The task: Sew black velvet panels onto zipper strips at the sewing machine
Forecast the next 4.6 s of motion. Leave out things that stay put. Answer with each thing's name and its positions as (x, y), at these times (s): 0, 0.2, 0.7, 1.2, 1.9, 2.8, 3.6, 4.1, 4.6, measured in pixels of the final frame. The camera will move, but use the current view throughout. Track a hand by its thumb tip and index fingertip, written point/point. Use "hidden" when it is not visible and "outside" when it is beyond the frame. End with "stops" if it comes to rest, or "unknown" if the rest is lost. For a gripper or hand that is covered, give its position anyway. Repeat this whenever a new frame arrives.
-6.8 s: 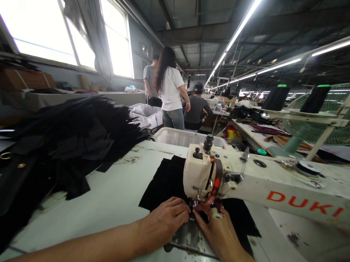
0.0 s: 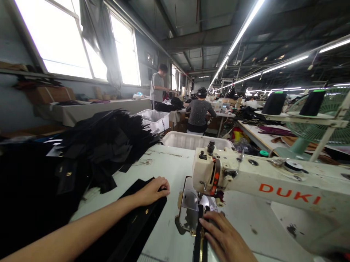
black zipper strip with gold teeth: (202, 237) (201, 240) (201, 241) (204, 237) (204, 236) (203, 230) (203, 225) (205, 237) outside
black velvet panel with white label and gold emblem: (131, 224) (147, 240) (159, 237) (172, 224) (172, 222) (172, 216) (173, 213) (175, 230) (169, 231)
left hand: (173, 191)/(170, 192) (186, 203)/(188, 197) (184, 209)/(179, 208) (192, 250)/(201, 220) (191, 234)/(204, 216) (193, 237)/(204, 213) (193, 231)/(204, 207) (196, 254)/(203, 219) (179, 242)/(190, 230)
right hand: (207, 232)/(199, 223) (207, 235)/(198, 225) (207, 235)/(199, 226) (208, 238)/(201, 229) (207, 235)/(201, 229) (207, 223)/(201, 212) (207, 218)/(201, 206) (218, 234)/(207, 214) outside

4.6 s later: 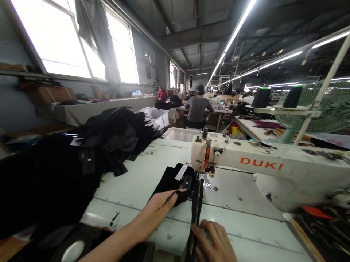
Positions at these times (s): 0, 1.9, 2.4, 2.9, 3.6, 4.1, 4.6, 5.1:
black zipper strip with gold teeth: (196, 217) (200, 209) (200, 197) (200, 194) (200, 202) (200, 210) (199, 195) (199, 191)
black velvet panel with white label and gold emblem: (174, 189) (172, 198) (174, 190) (176, 183) (176, 189) (178, 190) (176, 183) (178, 176)
left hand: (181, 194)/(189, 191) (192, 238)/(202, 228) unknown

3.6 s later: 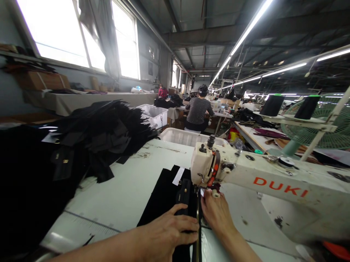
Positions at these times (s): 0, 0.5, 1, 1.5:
black zipper strip with gold teeth: (198, 226) (198, 235) (198, 216) (198, 209)
black velvet panel with white label and gold emblem: (171, 207) (173, 210) (171, 198) (173, 188)
left hand: outside/(205, 244) outside/(209, 246) (188, 240)/(202, 231) (189, 235)/(201, 209)
right hand: (206, 194)/(203, 194) (202, 188)/(203, 186) (209, 213)/(197, 201) (213, 213)/(200, 207)

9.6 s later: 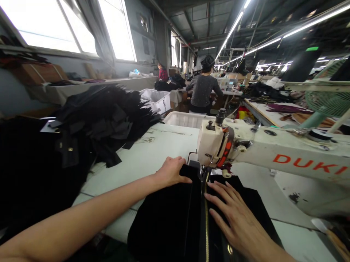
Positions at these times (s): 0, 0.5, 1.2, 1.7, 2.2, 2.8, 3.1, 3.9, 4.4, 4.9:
black zipper strip with gold teeth: (207, 226) (208, 227) (210, 225) (210, 225) (211, 235) (210, 226) (208, 211) (206, 201) (206, 197) (206, 195)
black velvet panel with white label and gold emblem: (243, 222) (245, 225) (246, 222) (247, 225) (250, 234) (249, 224) (244, 209) (239, 198) (239, 194) (238, 191)
plain black velvet panel: (167, 217) (172, 217) (174, 216) (174, 216) (174, 225) (176, 218) (176, 205) (176, 196) (176, 192) (176, 191)
left hand: (191, 181)/(187, 167) (193, 217)/(198, 189) (198, 203)/(207, 189) (200, 205)/(208, 190) (199, 209)/(208, 194) (201, 219)/(209, 193) (199, 222)/(209, 197) (196, 209)/(208, 189) (197, 207)/(207, 187) (197, 206)/(207, 184)
right hand: (214, 211)/(204, 195) (215, 207)/(207, 190) (217, 204)/(203, 196) (219, 208)/(208, 197) (217, 214)/(205, 208) (214, 220)/(208, 196) (216, 213)/(208, 195) (213, 193)/(206, 182) (215, 193)/(206, 185) (213, 194)/(205, 185)

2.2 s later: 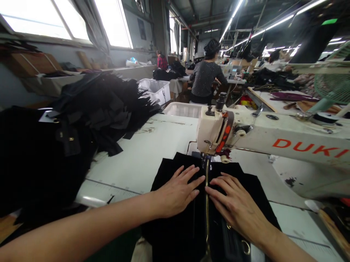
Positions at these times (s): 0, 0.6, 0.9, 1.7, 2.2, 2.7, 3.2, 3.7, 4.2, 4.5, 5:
black zipper strip with gold teeth: (207, 213) (207, 205) (206, 193) (203, 184) (204, 180) (204, 179) (204, 180) (205, 179) (204, 177) (204, 175) (205, 189)
black velvet panel with white label and gold emblem: (243, 211) (244, 203) (240, 190) (235, 180) (235, 177) (235, 175) (234, 176) (235, 174) (234, 173) (233, 171) (238, 187)
plain black velvet panel: (174, 205) (175, 199) (175, 188) (176, 180) (176, 177) (176, 176) (175, 176) (176, 176) (177, 173) (177, 172) (175, 184)
left hand: (197, 191)/(205, 178) (199, 200)/(207, 177) (196, 202)/(207, 180) (195, 191)/(206, 173) (195, 189)/(205, 171) (196, 189)/(205, 169) (195, 188)/(206, 169) (195, 187)/(205, 169) (195, 183)/(205, 165) (196, 183)/(206, 164) (201, 195)/(205, 171)
right hand: (214, 195)/(202, 190) (211, 200)/(205, 179) (213, 194)/(206, 179) (211, 177)/(204, 167) (213, 177)/(204, 170) (211, 178)/(203, 171) (211, 179)/(204, 171) (212, 176)/(204, 169) (212, 173)/(204, 165) (212, 172)/(204, 165) (216, 176)/(206, 165)

